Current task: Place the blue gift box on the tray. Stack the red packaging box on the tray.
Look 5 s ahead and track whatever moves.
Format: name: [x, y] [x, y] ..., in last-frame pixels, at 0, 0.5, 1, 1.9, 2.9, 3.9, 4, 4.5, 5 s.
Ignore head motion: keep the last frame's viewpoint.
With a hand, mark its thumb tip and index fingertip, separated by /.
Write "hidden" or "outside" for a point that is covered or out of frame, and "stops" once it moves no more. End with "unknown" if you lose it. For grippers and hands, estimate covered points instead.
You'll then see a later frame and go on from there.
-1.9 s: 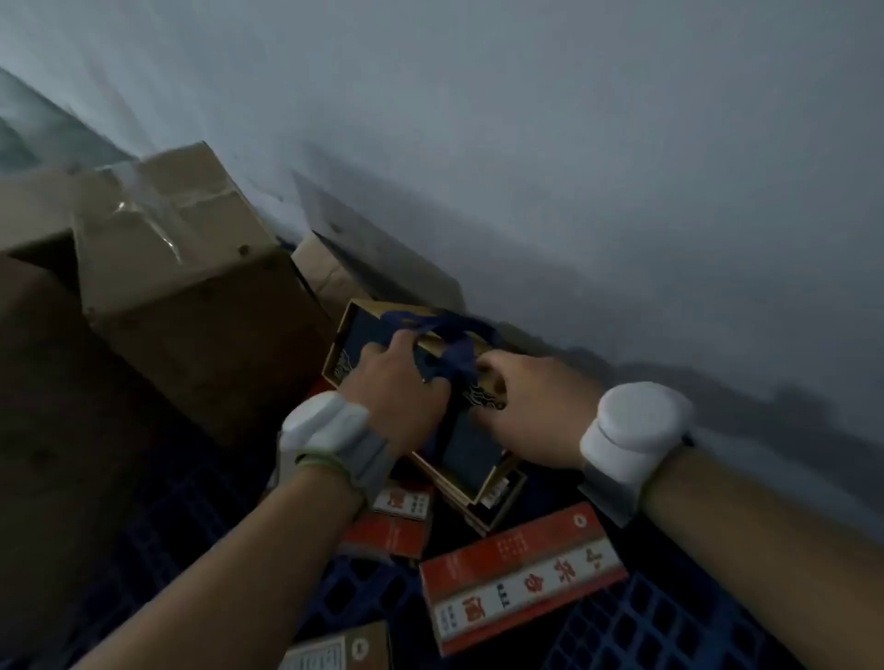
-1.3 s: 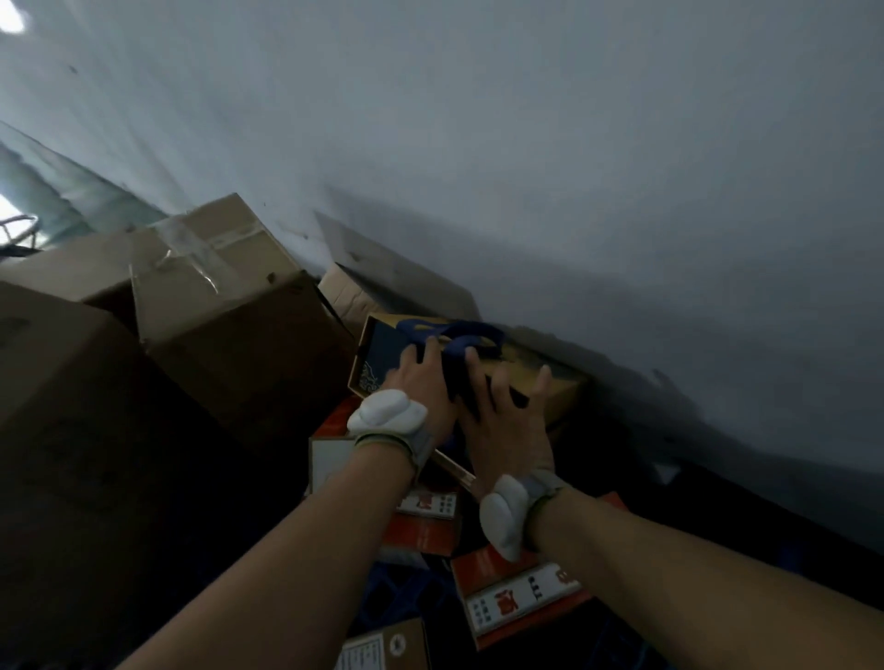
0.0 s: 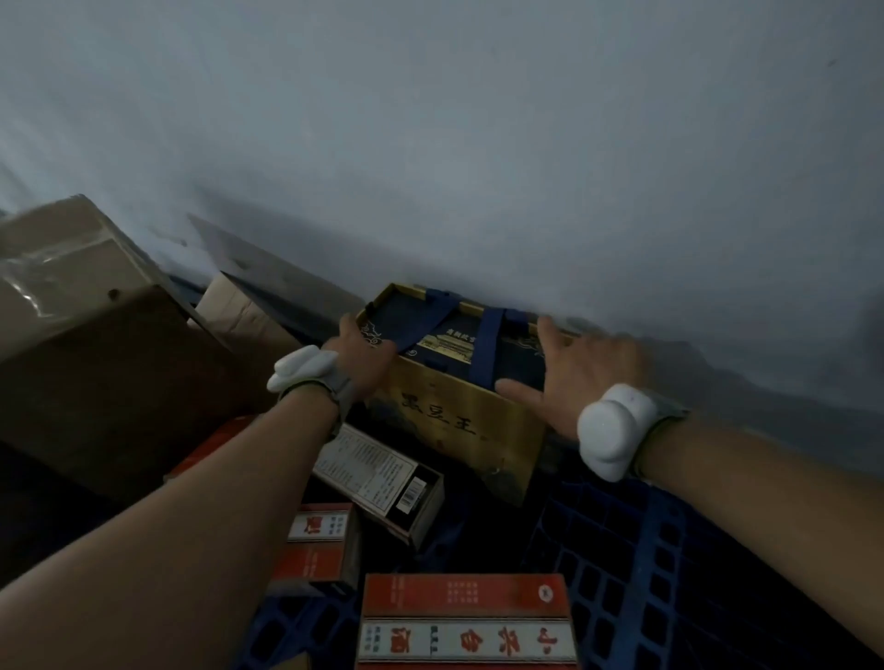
blue and gold gift box: [453, 380] [507, 392] [723, 467] [852, 515] [691, 469] stops
red liquor packaging box: [380, 483] [380, 483] [380, 483] [380, 483] [342, 484] [391, 440] [397, 438] [462, 423] [452, 418]
left hand: [390, 339]/[354, 325] [414, 350]/[382, 344] [579, 372]/[527, 365] [771, 496]/[673, 373] [382, 513]/[376, 470] [422, 398]/[322, 341] [423, 394]/[352, 348] [406, 449]/[382, 415] [408, 538]/[393, 481]
right hand: [506, 381]/[549, 315] [560, 442]/[598, 357] [773, 530]/[827, 426] [855, 557]/outside [444, 533]/[427, 452] [431, 508]/[449, 405] [423, 500]/[452, 397] [478, 465]/[469, 413] [490, 450]/[481, 404]

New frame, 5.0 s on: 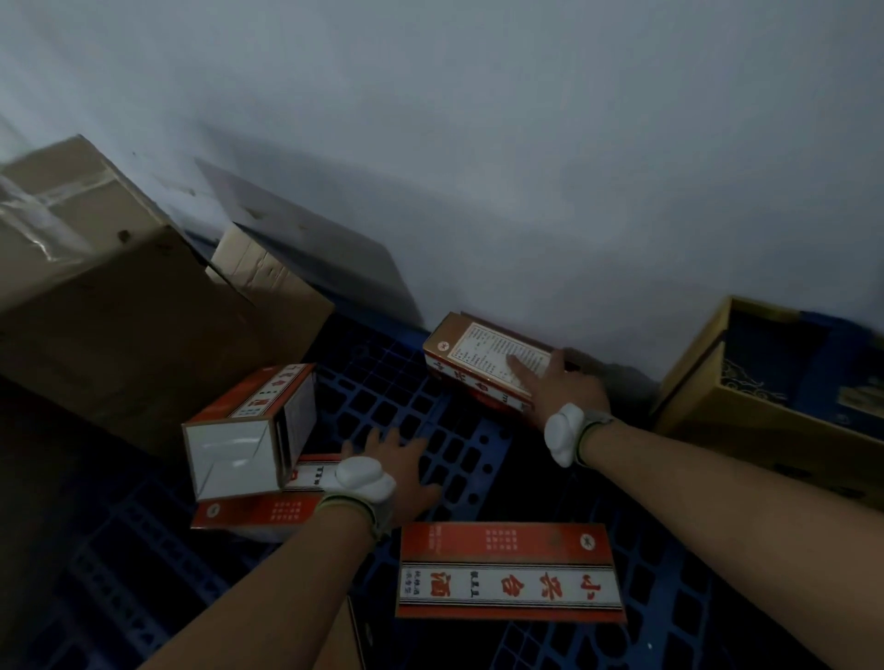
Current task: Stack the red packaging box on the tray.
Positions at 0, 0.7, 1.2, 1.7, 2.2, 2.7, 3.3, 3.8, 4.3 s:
red liquor packaging box: [495, 363] [484, 347] [483, 350] [452, 391] stops
red liquor packaging box: [510, 572] [510, 572] [511, 569] [510, 517] [482, 455] [468, 411] [471, 321] [462, 328] [462, 348]
left hand: [444, 486]/[426, 432] [514, 575]/[518, 466] [494, 630]/[524, 496] [464, 567]/[486, 468] [459, 489]/[473, 448] [464, 430]/[447, 379] [422, 426]/[407, 375] [359, 421]/[349, 344] [307, 405]/[264, 374]
right hand: [524, 400]/[515, 353] [477, 373]/[505, 334] [494, 385]/[486, 342] [536, 549]/[506, 461] [540, 512]/[521, 413] [504, 473]/[492, 394] [500, 363]/[477, 307] [477, 380]/[461, 305] [500, 427]/[452, 366]

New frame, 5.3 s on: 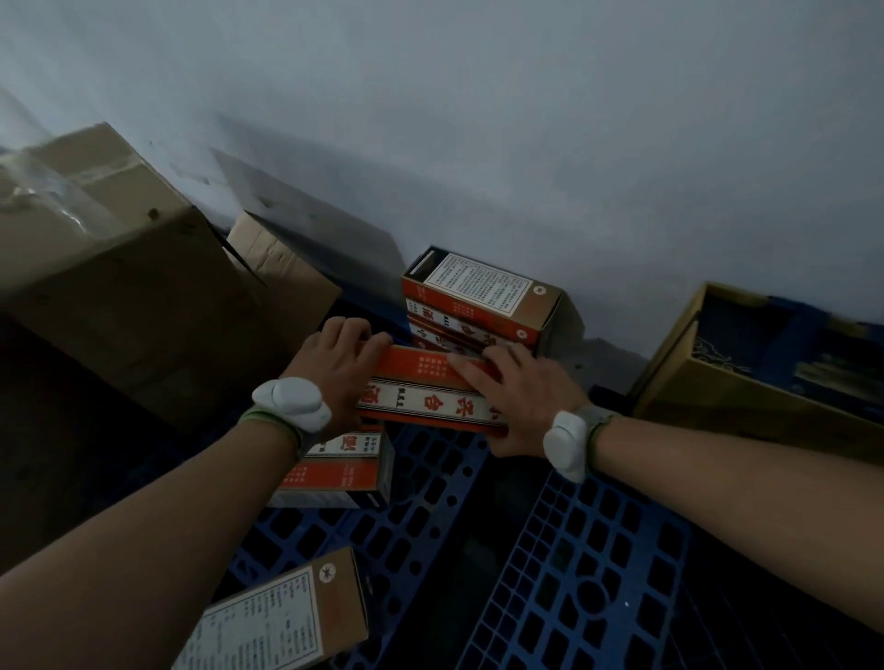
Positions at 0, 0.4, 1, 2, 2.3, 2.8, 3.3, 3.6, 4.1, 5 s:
red liquor packaging box: [425, 390] [426, 269] [473, 258] [489, 259] stops
red liquor packaging box: [329, 470] [329, 470] [329, 470] [362, 432] [412, 407] [436, 360] [428, 391] stops
red liquor packaging box: [274, 617] [274, 617] [274, 617] [274, 617] [274, 617] [274, 617] [265, 620] [310, 648] [397, 515] [402, 449]
right hand: [487, 444]/[456, 348] [477, 319]/[473, 258] [506, 301]/[500, 237] [450, 443]/[428, 359] [481, 479]/[448, 388] [475, 413]/[462, 354] [453, 439]/[419, 407] [455, 459]/[413, 435] [446, 473]/[429, 364] [452, 492]/[412, 416]

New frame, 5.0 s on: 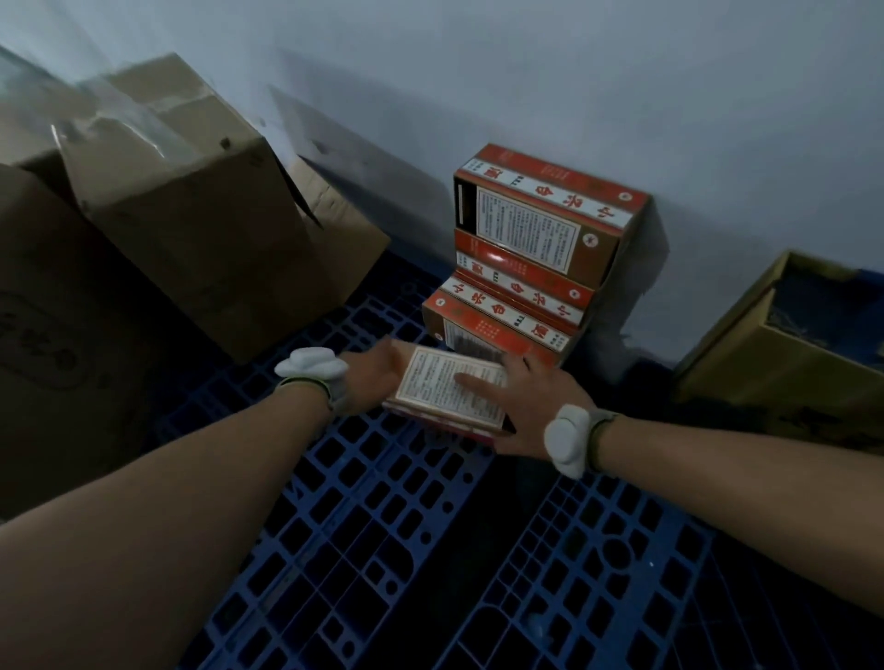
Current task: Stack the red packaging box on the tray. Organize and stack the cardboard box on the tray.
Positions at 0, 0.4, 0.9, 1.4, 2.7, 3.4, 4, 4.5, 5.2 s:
red liquor packaging box: [453, 391] [452, 305] [491, 288] [495, 288] [486, 278] stops
taped cardboard box with handwriting: [207, 204] [207, 204] [207, 204] [207, 204] [207, 204] [207, 204] [210, 217] [176, 235] [155, 248]
left hand: [400, 372]/[390, 330] [377, 354]/[354, 293] [402, 370]/[396, 304] [403, 395]/[397, 363] outside [98, 95]/[86, 111] [101, 132]/[52, 186] [38, 171]/[9, 245] [105, 143]/outside
right hand: [492, 441]/[459, 365] [480, 350]/[473, 285] [515, 327]/[474, 288] [500, 352]/[473, 310] outside [192, 93]/[211, 74] [154, 140]/[227, 171] [79, 115]/[177, 128] [99, 176]/[141, 213]

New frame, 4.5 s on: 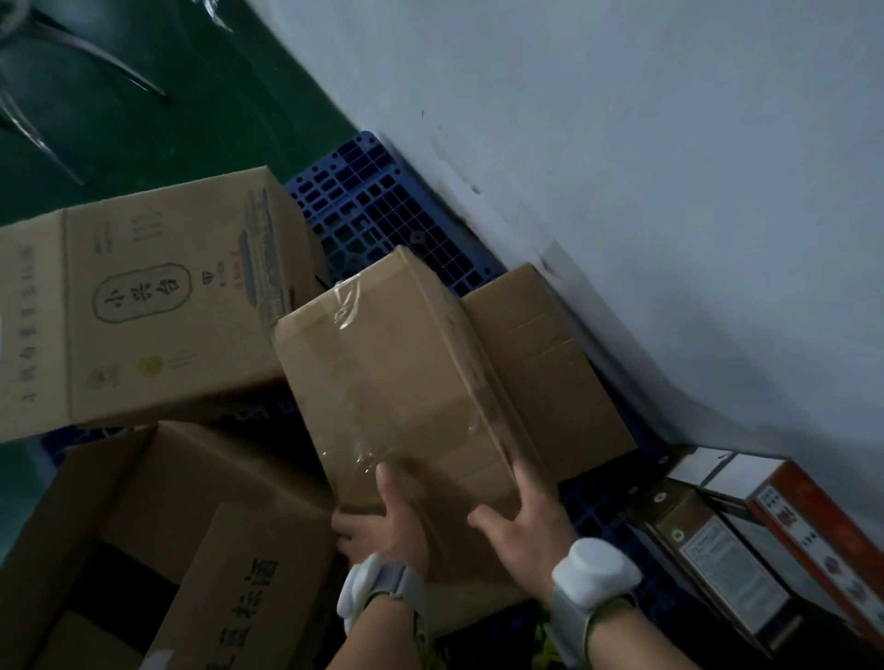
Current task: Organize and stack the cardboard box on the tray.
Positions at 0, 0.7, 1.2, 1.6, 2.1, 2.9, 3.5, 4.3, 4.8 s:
taped cardboard box with handwriting: [428, 421] [413, 438] [408, 439] [410, 429] [435, 417] [428, 464] [537, 367] [548, 387] [565, 391]
left hand: [379, 467]/[345, 514] [453, 470]/[345, 449] [450, 467]/[340, 453] [452, 472]/[344, 455] [434, 460]/[335, 435] [452, 502]/[356, 474] [520, 441]/[463, 452] [522, 450]/[461, 451] [505, 470]/[456, 437]
right hand: [469, 507]/[508, 436] [464, 535]/[458, 504] [566, 486]/[588, 503] [570, 467]/[573, 485] [589, 475]/[600, 494] [550, 484]/[548, 463] [607, 438]/[602, 393] [654, 459]/[637, 396] [583, 462]/[587, 415]

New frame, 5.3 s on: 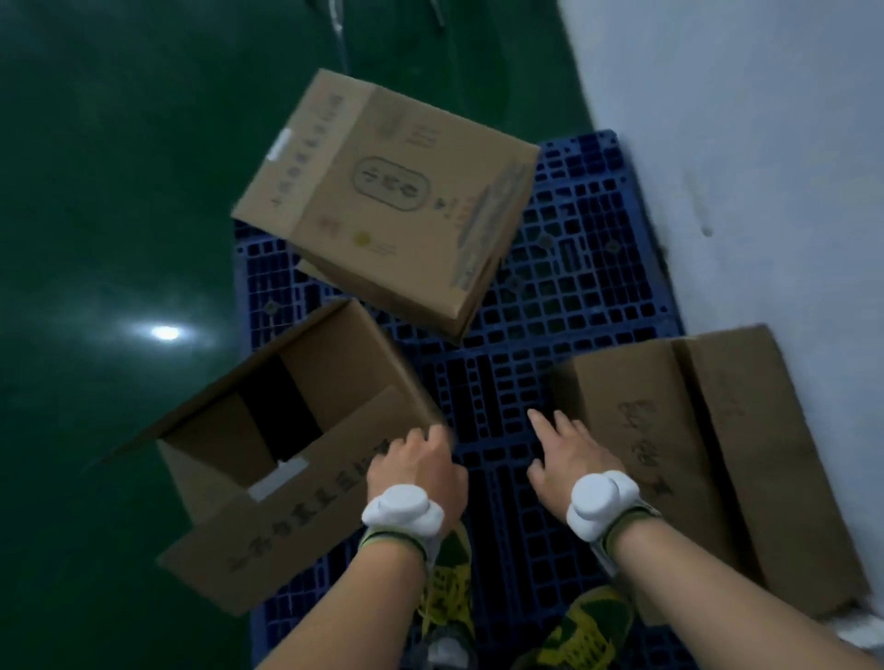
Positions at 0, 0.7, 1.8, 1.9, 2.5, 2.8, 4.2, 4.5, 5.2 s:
cardboard box with printed flaps: [290, 449] [365, 437] [354, 461] [347, 467] [425, 437] [664, 401] [742, 398] [737, 435] [750, 506]
left hand: [457, 452]/[443, 442] [246, 460]/[233, 421] [210, 491]/[176, 533] [196, 505]/[157, 549] [211, 360]/[31, 426] outside unknown
right hand: [531, 456]/[531, 402] [369, 426]/[357, 405] [358, 385]/[401, 377] [356, 387]/[403, 381] [780, 417]/[711, 472] unknown

